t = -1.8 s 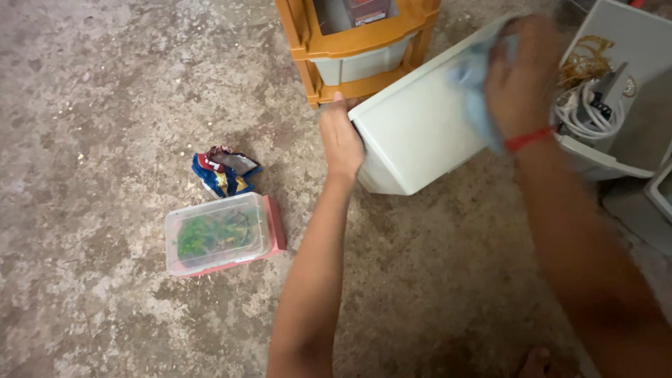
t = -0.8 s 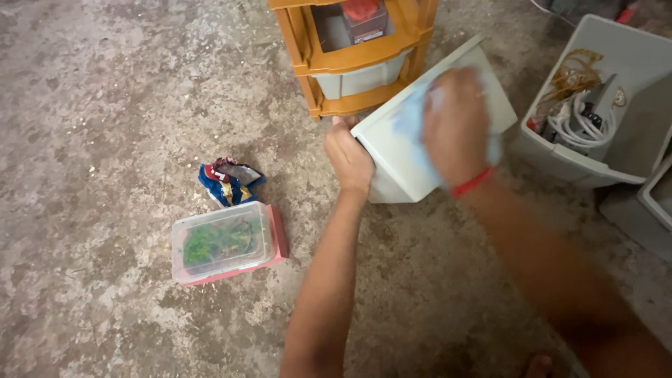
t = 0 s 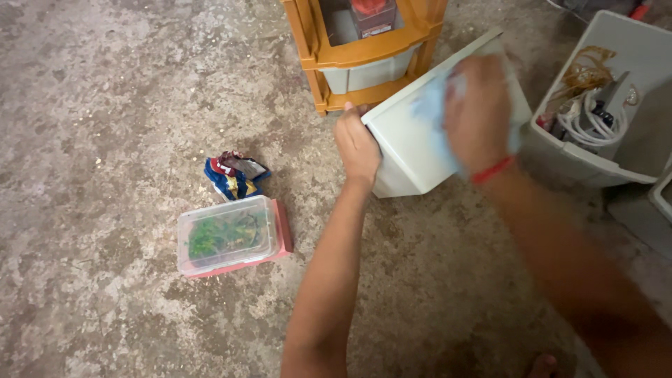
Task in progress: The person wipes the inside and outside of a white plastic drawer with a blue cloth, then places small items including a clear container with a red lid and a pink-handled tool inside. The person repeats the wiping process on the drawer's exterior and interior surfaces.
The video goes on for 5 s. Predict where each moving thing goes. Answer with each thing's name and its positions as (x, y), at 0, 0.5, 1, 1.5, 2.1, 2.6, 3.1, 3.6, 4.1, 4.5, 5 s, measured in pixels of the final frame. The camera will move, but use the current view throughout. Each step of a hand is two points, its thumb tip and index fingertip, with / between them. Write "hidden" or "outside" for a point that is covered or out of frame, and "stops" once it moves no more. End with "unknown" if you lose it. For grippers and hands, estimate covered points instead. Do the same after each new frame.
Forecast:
white plastic drawer: (441, 120) (424, 127) (390, 136) (417, 169) (413, 159) stops
light blue cloth: (452, 121) (522, 106) (549, 80) (379, 182) (359, 165) (465, 113) (439, 111) (372, 172) (413, 120) (365, 174) (351, 153)
left hand: (351, 109)/(368, 112) (355, 103)/(350, 135) (354, 88)/(344, 114) (324, 182)/(337, 192) (339, 161)/(324, 150) (358, 163)/(341, 140) (346, 165)/(331, 141) (345, 163)/(331, 139) (346, 163)/(332, 145) (343, 165)/(329, 148) (340, 163)/(316, 151)
right hand: (454, 85)/(459, 77) (537, 76)/(539, 71) (587, 52)/(586, 50) (368, 177)/(365, 167) (344, 171)/(338, 162) (467, 94)/(468, 84) (439, 115)/(424, 96) (365, 180)/(351, 160) (405, 121)/(397, 102) (358, 182)/(343, 158) (337, 158)/(327, 142)

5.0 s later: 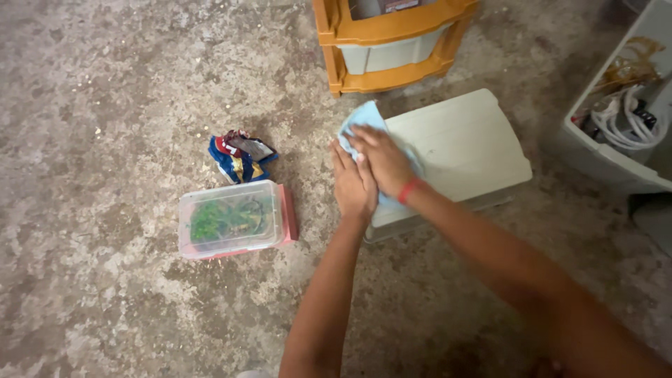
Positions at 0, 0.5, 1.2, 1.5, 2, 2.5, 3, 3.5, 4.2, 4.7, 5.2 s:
white plastic drawer: (439, 161) (439, 161) (439, 161) (439, 161) (442, 161) (454, 100) (456, 166) (429, 168) (443, 184) (441, 181) (451, 181)
light blue cloth: (373, 145) (492, 114) (504, 145) (404, 165) (523, 118) (577, 110) (577, 165) (579, 185) (357, 141) (495, 147) (371, 139)
left hand: (362, 155)/(336, 141) (377, 161)/(355, 135) (372, 161)/(350, 133) (371, 164)/(348, 139) (346, 151)/(364, 147) (313, 125)/(336, 107) (347, 164)/(342, 154) (344, 193)/(331, 184) (346, 177)/(335, 161) (346, 178)/(338, 157) (350, 172)/(337, 159)
right hand: (359, 150)/(348, 131) (477, 113)/(483, 84) (492, 140)/(493, 112) (394, 171)/(379, 149) (508, 111)/(500, 111) (551, 75)/(532, 72) (567, 120)/(547, 120) (557, 149)/(541, 155) (343, 150)/(333, 140) (506, 118)/(502, 115) (341, 157)/(337, 147)

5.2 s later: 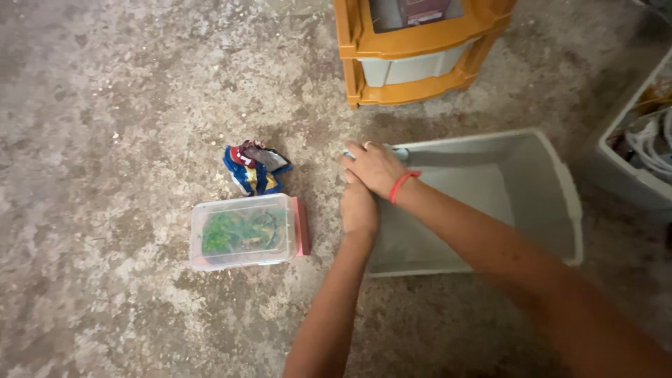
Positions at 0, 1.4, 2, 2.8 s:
white plastic drawer: (467, 204) (455, 202) (454, 205) (451, 200)
light blue cloth: (383, 154) (440, 163) (537, 234) (538, 217)
right hand: (352, 171)/(348, 162) (444, 145)/(439, 138) (557, 221)/(573, 185) (569, 213)/(560, 178)

